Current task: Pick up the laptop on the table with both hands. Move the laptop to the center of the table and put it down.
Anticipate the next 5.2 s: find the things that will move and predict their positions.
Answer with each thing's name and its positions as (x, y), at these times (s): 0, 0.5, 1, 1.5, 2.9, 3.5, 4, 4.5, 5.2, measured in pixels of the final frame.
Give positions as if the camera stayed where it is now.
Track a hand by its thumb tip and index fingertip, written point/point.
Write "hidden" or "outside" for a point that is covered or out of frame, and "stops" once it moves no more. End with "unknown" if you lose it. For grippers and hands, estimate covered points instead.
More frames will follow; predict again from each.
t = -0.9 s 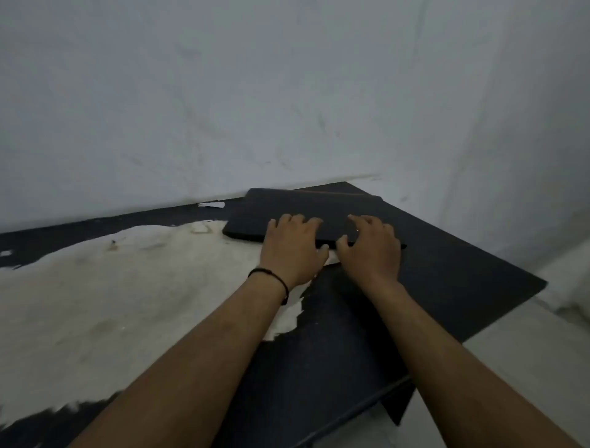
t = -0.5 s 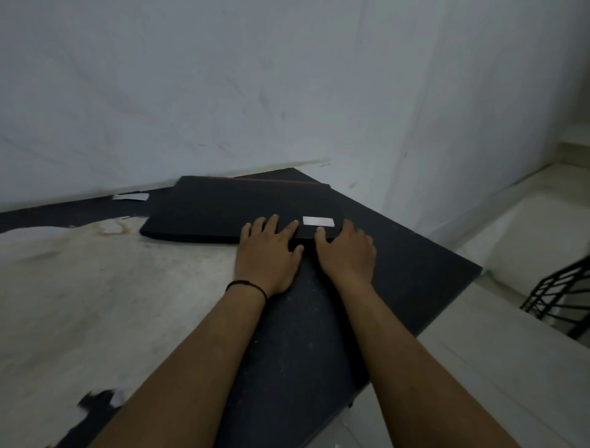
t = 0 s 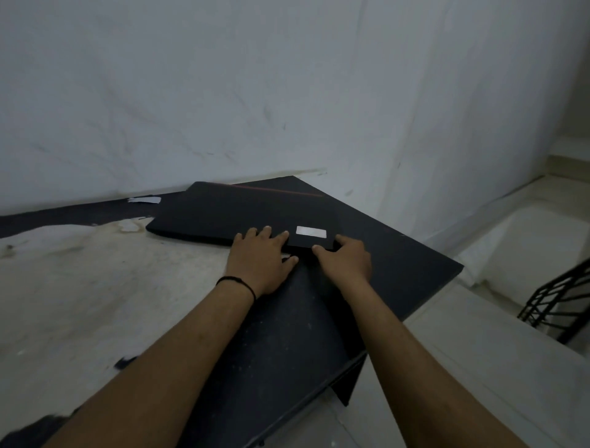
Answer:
black laptop with white sticker: (251, 214) (253, 221) (246, 222) (248, 228) (230, 272) (258, 270) (261, 272) (222, 298) outside
left hand: (298, 258)/(283, 231) (336, 274)/(301, 238) (334, 265)/(314, 232) (329, 283)/(313, 251) (168, 313)/(156, 288) (217, 286)/(233, 302) (209, 287)/(216, 321) (118, 266)/(130, 275) outside
right hand: (314, 245)/(335, 236) (341, 236)/(342, 233) (327, 211)/(334, 207) (332, 219)/(342, 216) (306, 273)/(317, 283) (262, 281)/(277, 271) (259, 299)/(254, 285) (295, 333)/(282, 317) (104, 330)/(105, 326)

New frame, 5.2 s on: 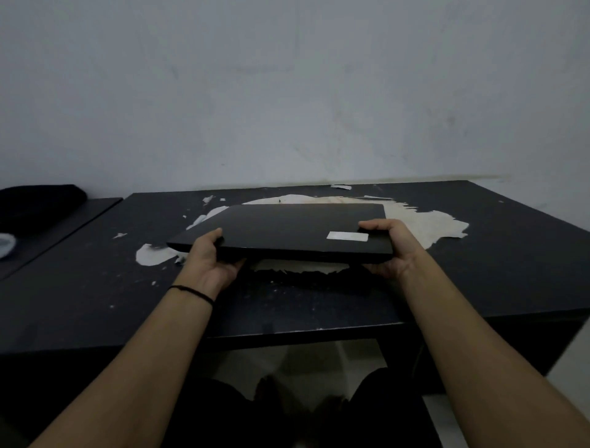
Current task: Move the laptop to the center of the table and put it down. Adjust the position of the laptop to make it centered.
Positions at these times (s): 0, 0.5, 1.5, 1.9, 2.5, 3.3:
black laptop with white sticker: (290, 228) (281, 232) (290, 234) (294, 234) (291, 236) (289, 242)
left hand: (230, 228)/(235, 227) (228, 228)/(237, 224) (247, 263)/(240, 264) (249, 272)/(216, 238) (246, 273)/(216, 241) (244, 284)/(207, 250)
right hand: (356, 233)/(352, 234) (340, 229)/(362, 226) (333, 269)/(316, 238) (338, 268)/(332, 236) (303, 274)/(324, 245) (342, 254)/(377, 243)

